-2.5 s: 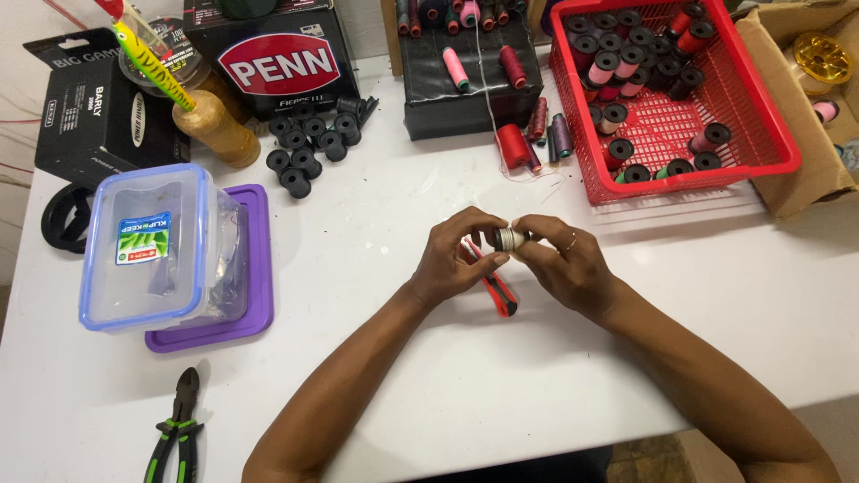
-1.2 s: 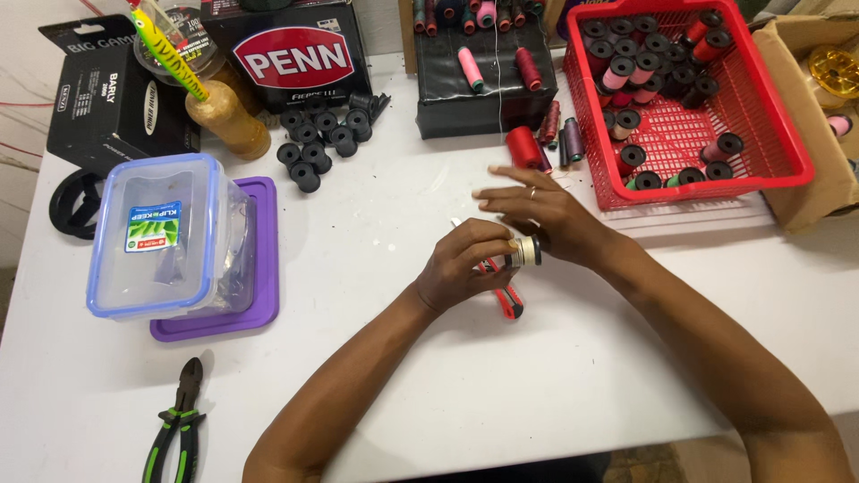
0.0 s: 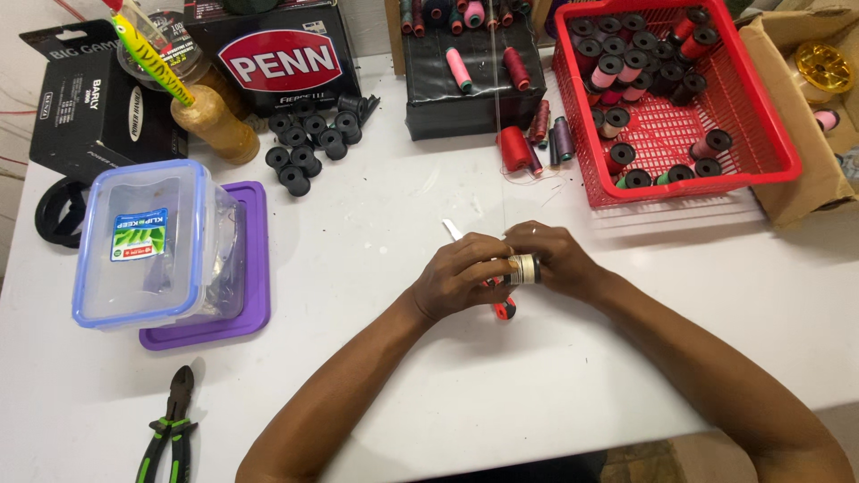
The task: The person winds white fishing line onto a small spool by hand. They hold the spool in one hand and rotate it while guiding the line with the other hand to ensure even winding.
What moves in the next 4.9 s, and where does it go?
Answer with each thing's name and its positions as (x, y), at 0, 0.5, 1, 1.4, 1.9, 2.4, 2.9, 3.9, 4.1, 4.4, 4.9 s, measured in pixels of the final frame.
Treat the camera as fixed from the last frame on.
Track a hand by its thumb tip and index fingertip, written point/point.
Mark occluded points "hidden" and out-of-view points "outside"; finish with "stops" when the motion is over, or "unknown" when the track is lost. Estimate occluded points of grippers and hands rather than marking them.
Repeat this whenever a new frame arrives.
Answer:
small black spool wound with white line: (523, 270) (517, 256) (518, 252) (520, 252) (525, 266) (520, 257) stops
white fishing line strand: (501, 161) (532, 163) (543, 165) (555, 181) (548, 140) (523, 151) (548, 162) (522, 140) (538, 148) (544, 154) (579, 160)
left hand: (517, 281)/(514, 268) (512, 271)/(506, 254) (513, 263)/(508, 247) (512, 262)/(512, 244) (512, 270)/(512, 254) (514, 267)/(514, 245) (512, 262)/(512, 242) (514, 266)/(514, 246) (512, 262)/(510, 241) stops
right hand: (510, 260)/(498, 252) (526, 288)/(518, 278) (525, 290)/(520, 286) (534, 311)/(535, 316) (520, 219)/(545, 223) (511, 228)/(515, 225) (524, 301)/(523, 299) (509, 203)/(513, 203) (513, 248)/(519, 244) (521, 297)/(520, 292) (539, 265)/(556, 270)

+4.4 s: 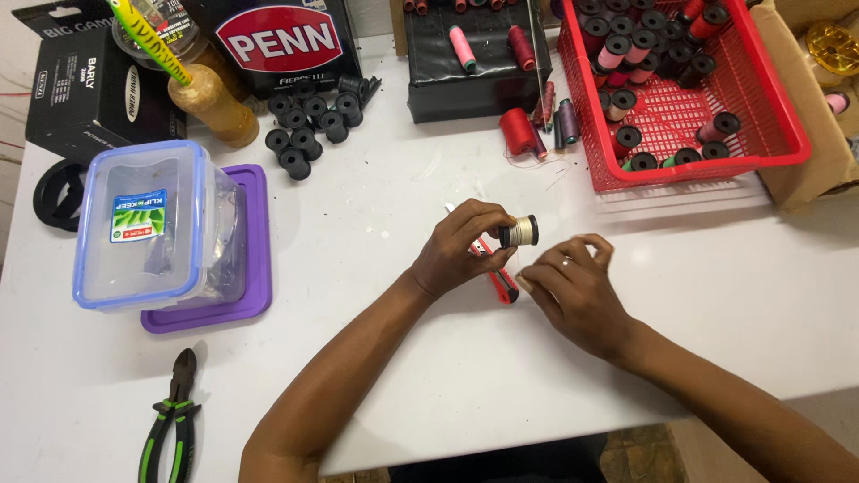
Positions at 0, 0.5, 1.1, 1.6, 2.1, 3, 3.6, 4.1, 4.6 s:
white fishing line strand: (549, 134) (587, 136) (525, 164) (532, 111) (538, 135) (551, 119) (515, 123) (538, 137) (567, 143)
right hand: (524, 280)/(522, 275) (544, 244)/(561, 249) (518, 125)/(532, 128) (502, 175)/(509, 176) (518, 267)/(518, 260) (531, 175)/(554, 186) (509, 195)/(511, 193) (526, 277)/(525, 273) (557, 280)/(557, 275)

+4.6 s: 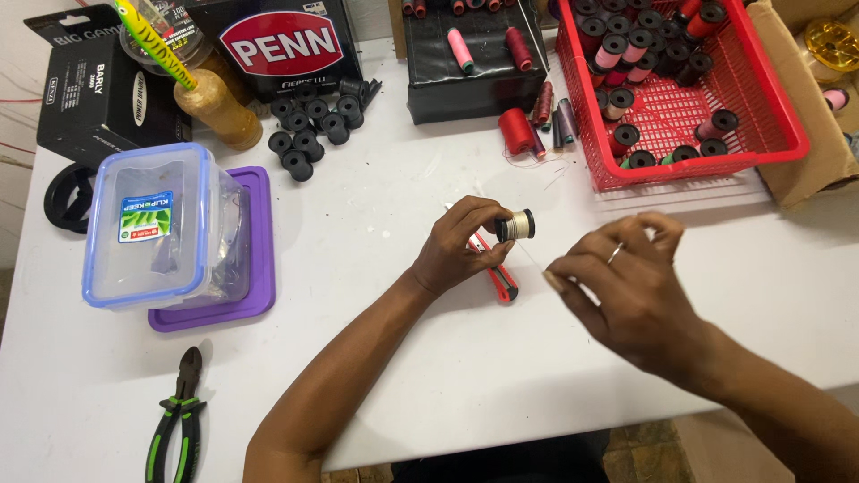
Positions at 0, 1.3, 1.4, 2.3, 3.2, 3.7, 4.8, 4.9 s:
white fishing line strand: (561, 141) (508, 112) (506, 119) (504, 106) (501, 125) (549, 126) (495, 120) (509, 122)
right hand: (553, 275)/(553, 270) (505, 241)/(507, 239) (506, 264)/(509, 258) (513, 162)/(527, 165) (511, 247)/(512, 245) (542, 277)/(544, 273) (501, 222)/(502, 213) (505, 237)/(509, 236)

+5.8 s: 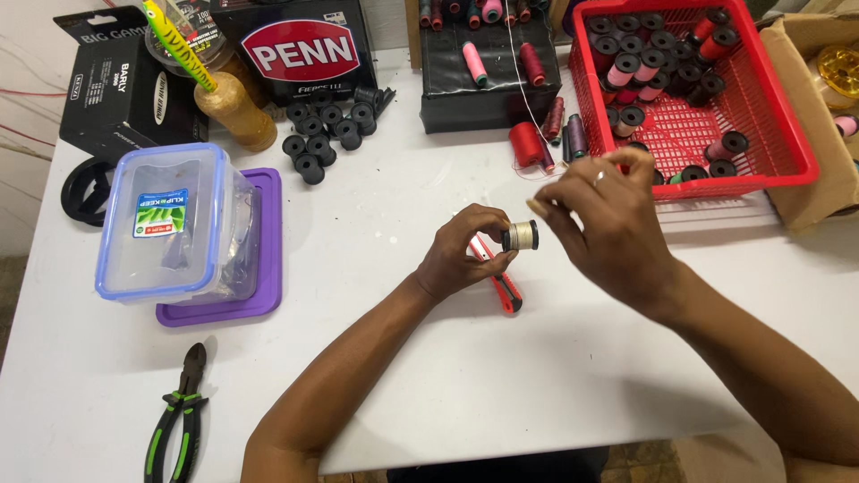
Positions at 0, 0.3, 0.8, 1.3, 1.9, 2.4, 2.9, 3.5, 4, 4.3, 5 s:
white fishing line strand: (540, 134) (516, 124) (528, 134) (559, 141) (530, 124) (512, 136) (546, 145) (536, 137) (520, 133) (533, 140) (551, 141)
right hand: (533, 201)/(541, 198) (515, 164)/(519, 166) (513, 233)/(518, 237) (535, 274)/(535, 271) (523, 149)/(536, 161) (507, 215)/(506, 211) (521, 289)/(520, 283) (525, 196)/(529, 195) (508, 211)/(508, 214) (515, 262)/(516, 264) (535, 218)/(539, 220)

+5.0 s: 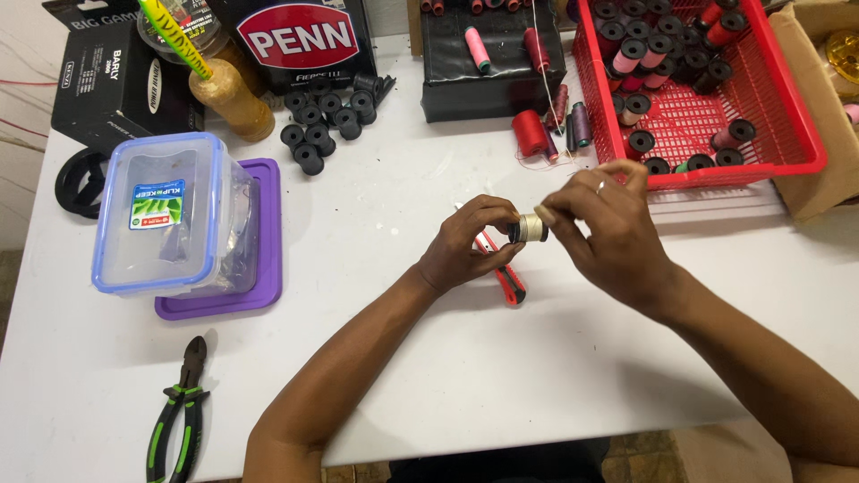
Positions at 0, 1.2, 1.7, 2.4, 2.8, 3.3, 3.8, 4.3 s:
white fishing line strand: (557, 127) (550, 137) (560, 128) (528, 125) (553, 133) (556, 124) (531, 117) (532, 116)
right hand: (540, 208)/(545, 209) (535, 273)/(533, 269) (545, 187)/(552, 188) (520, 237)/(520, 237) (535, 266)/(536, 264) (542, 182)/(550, 181) (527, 150)/(532, 154) (523, 150)/(528, 152)

